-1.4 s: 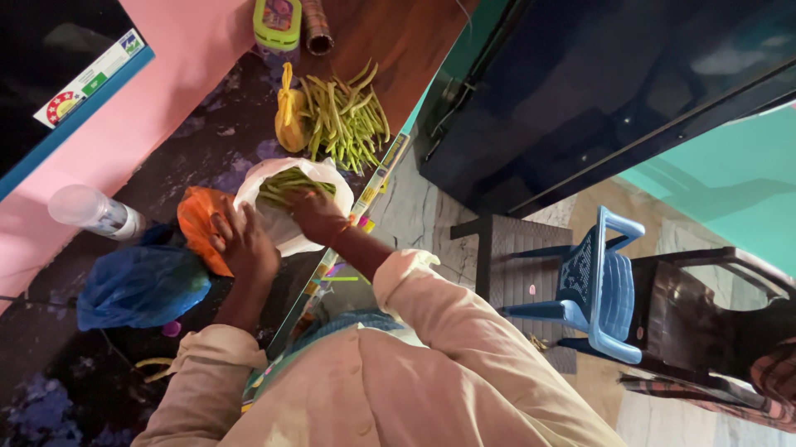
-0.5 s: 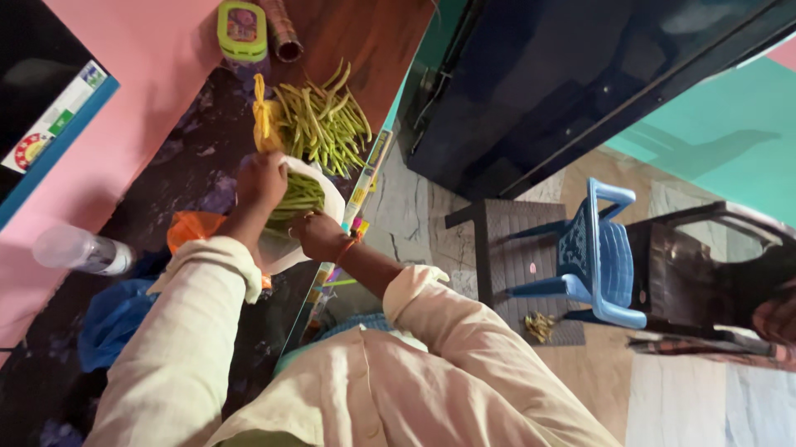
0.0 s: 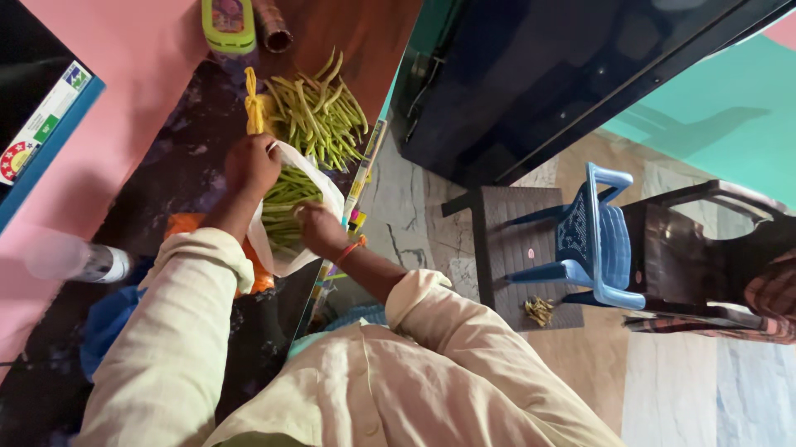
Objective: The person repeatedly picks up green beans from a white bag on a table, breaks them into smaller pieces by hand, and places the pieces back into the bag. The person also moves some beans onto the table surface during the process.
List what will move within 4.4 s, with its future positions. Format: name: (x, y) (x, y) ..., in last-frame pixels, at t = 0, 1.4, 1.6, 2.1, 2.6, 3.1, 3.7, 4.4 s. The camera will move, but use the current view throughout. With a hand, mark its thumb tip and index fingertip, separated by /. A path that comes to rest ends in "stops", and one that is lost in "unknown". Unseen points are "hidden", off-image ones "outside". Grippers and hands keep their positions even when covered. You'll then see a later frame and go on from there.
white plastic bag: (294, 209) (291, 193) (292, 195) (290, 193) (287, 196) (291, 201) (288, 201) (294, 201)
left hand: (277, 145)/(274, 143) (264, 135)/(255, 156) (267, 138)/(257, 158) (259, 135)/(250, 153) (256, 139)/(246, 158) (257, 142)/(245, 161) (251, 150)/(245, 149) (263, 148)/(256, 152)
right hand: (298, 228)/(296, 223) (302, 206)/(303, 202) (297, 198)/(289, 186) (290, 206)/(276, 199) (281, 207)/(275, 198) (290, 207)/(288, 197) (266, 209)/(258, 196) (305, 196)/(295, 179)

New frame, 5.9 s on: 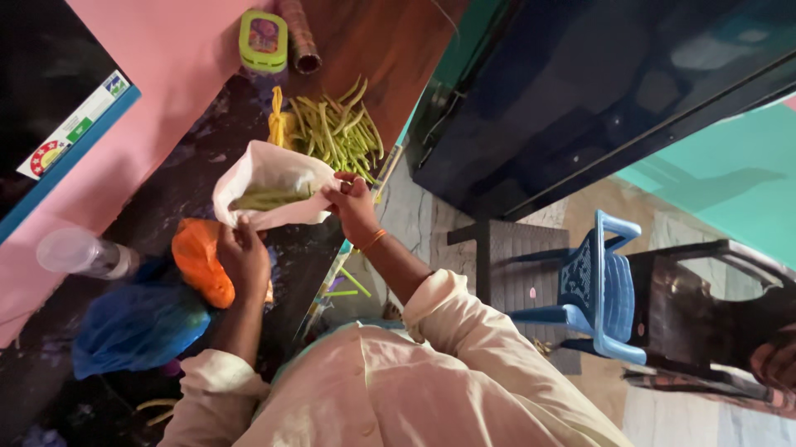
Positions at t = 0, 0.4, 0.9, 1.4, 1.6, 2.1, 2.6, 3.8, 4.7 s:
white plastic bag: (274, 186) (279, 213) (280, 219) (273, 226) (279, 224) (276, 224) (276, 227) (275, 216) (282, 206)
left hand: (248, 219)/(247, 215) (249, 252)/(248, 258) (256, 225)/(209, 204) (213, 216)/(208, 214) (220, 214)/(216, 208) (222, 212)/(213, 202) (217, 211)/(212, 201) (261, 208)/(250, 196) (291, 220)/(278, 204)
right hand: (329, 192)/(337, 180) (328, 227)/(336, 214) (281, 228)/(266, 215) (301, 243)/(290, 224) (271, 239)/(263, 214) (275, 229)/(269, 212) (266, 221)/(260, 214) (328, 145)/(353, 131) (313, 132)/(334, 117)

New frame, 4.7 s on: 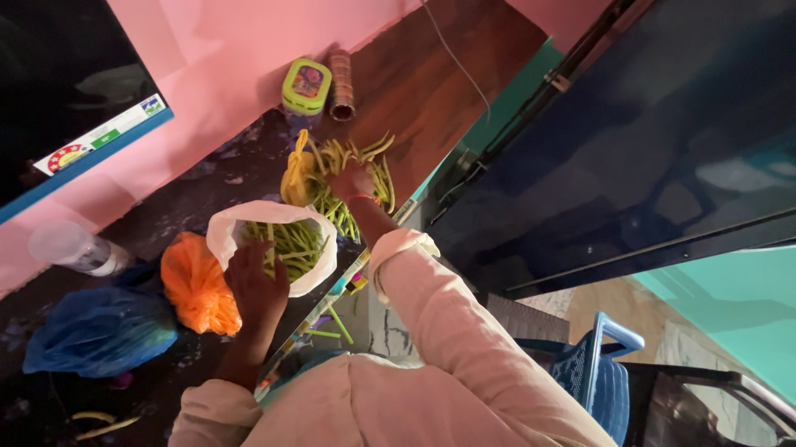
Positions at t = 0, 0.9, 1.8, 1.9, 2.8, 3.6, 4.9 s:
handful of green beans: (346, 164) (348, 159) (359, 144) (357, 139) (288, 179) (261, 240) hidden
left hand: (279, 261)/(270, 244) (275, 266)/(266, 248) (248, 264)/(244, 254) (249, 266)/(246, 256) (241, 272)/(228, 257) (215, 254)/(203, 257) (265, 279)/(251, 259)
right hand: (325, 175)/(349, 164) (346, 169)/(356, 165) (356, 158)/(355, 159) (353, 152)/(353, 152) (311, 188)/(305, 190) (261, 233)/(267, 230) (380, 173)/(379, 169)

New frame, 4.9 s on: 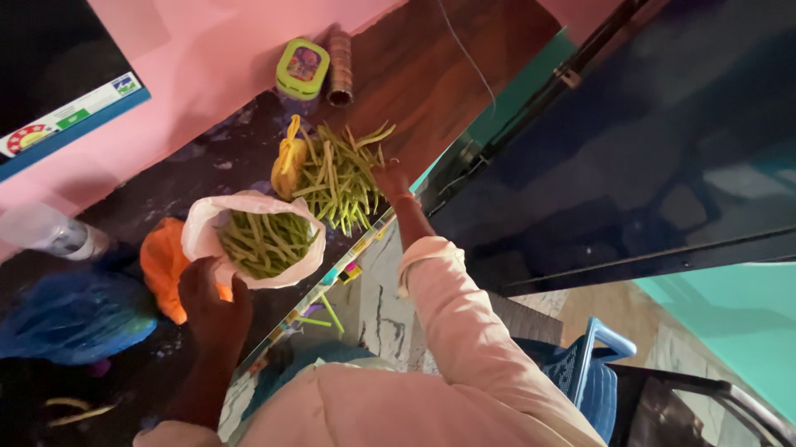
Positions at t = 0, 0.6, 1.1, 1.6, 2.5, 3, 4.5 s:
white plastic bag: (255, 240) (249, 243) (244, 239) (245, 241) (240, 251) stops
handful of green beans: hidden (354, 160) (348, 153) (355, 147) (322, 146) (242, 238) (242, 244)
left hand: (236, 279)/(221, 258) (245, 280)/(227, 262) (244, 280)/(229, 262) (247, 281)/(233, 263) (244, 280)/(229, 264) (226, 247)/(238, 252) (191, 220)/(177, 205)
right hand: (372, 169)/(370, 165) (352, 173)/(366, 163) (348, 164)/(362, 153) (356, 155)/(355, 137) (327, 161)/(326, 153) (258, 250)/(264, 232) (245, 267)/(239, 254)

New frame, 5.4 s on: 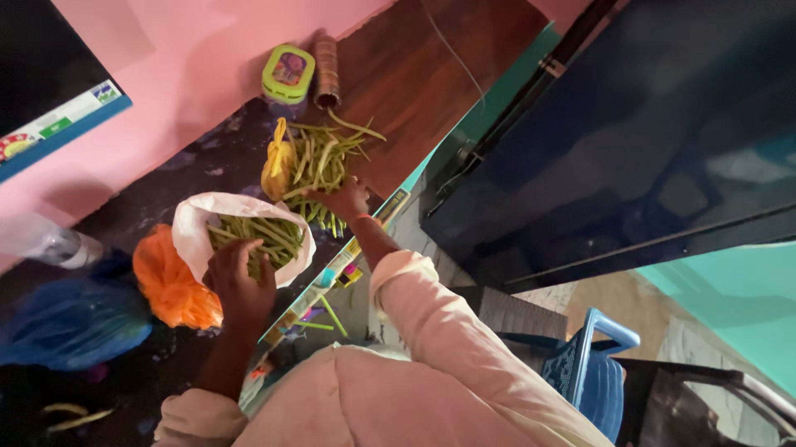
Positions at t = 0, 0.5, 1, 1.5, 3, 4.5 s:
handful of green beans: hidden (318, 186) (334, 173) (351, 160) (260, 243) hidden
left hand: (265, 259)/(259, 241) (267, 268)/(258, 249) (270, 266)/(260, 248) (266, 267)/(255, 248) (203, 262)/(170, 245) (222, 278)/(200, 272)
right hand: (308, 199)/(334, 180) (312, 186)/(320, 176) (330, 176)/(332, 165) (343, 152)/(346, 152) (260, 236)/(259, 231) (338, 171)/(348, 171)

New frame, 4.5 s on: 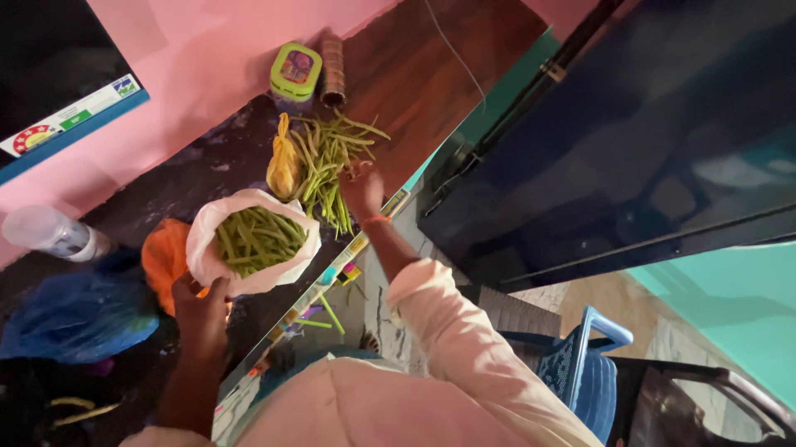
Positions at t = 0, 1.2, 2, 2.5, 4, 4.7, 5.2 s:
white plastic bag: (254, 242) (260, 243) (261, 248) (262, 249) (259, 236) (246, 236) (236, 227)
handful of green beans: hidden (320, 134) (328, 116) (346, 100) (301, 207) (287, 223) (249, 218)
left hand: (225, 278)/(202, 272) (237, 298)/(207, 289) (239, 305)/(209, 291) (236, 308)/(209, 296) (206, 212)/(208, 216) (197, 205)/(188, 190) (190, 200)/(185, 177)
right hand: (342, 170)/(353, 170) (297, 154)/(329, 139) (336, 140)/(340, 130) (347, 131)/(349, 116) (317, 215)/(300, 201) (301, 234)/(286, 212) (254, 218)/(248, 216)

